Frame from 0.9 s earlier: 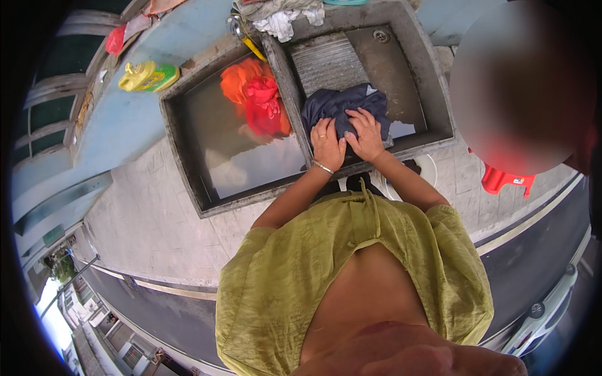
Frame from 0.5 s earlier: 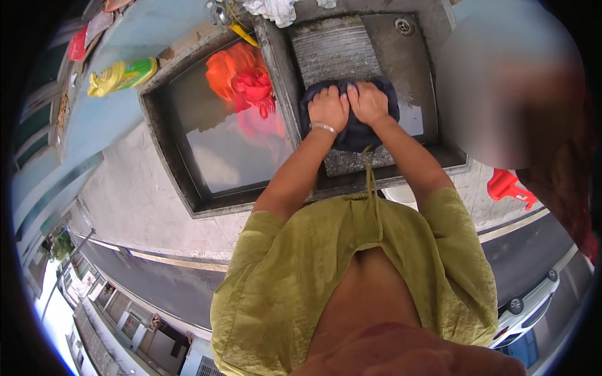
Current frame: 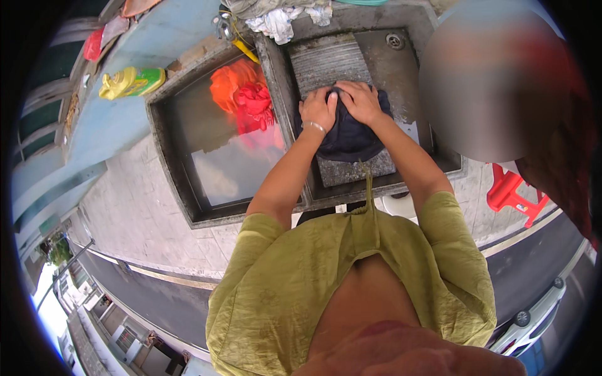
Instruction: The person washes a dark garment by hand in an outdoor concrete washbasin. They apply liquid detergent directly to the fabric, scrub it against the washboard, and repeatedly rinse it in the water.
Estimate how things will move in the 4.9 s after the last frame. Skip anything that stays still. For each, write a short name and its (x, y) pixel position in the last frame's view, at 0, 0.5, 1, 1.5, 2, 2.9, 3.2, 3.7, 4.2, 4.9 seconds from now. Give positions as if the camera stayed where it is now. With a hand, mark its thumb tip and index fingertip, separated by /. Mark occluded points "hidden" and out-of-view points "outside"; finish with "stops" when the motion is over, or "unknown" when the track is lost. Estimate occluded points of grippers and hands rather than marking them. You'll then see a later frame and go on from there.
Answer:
dark navy garment: (348, 127) (349, 137) (345, 131) (357, 127) (350, 130) (351, 163) (302, 188) (206, 188) (216, 164) (234, 151)
left hand: (336, 98)/(329, 89) (343, 136)/(341, 131) (336, 107)/(335, 105) (341, 133)/(337, 116) (335, 164)/(336, 130) (328, 154)/(322, 132) (243, 241)/(244, 189) (165, 217)/(157, 201) (208, 169)/(180, 171) (249, 144)/(231, 124)
right hand: (342, 99)/(338, 88) (346, 136)/(352, 130) (342, 107)/(347, 105) (347, 132)/(353, 120) (344, 154)/(349, 136) (362, 186)/(382, 153) (328, 192)/(323, 168) (245, 169)/(241, 140) (246, 167)/(239, 141) (298, 177)/(291, 155)

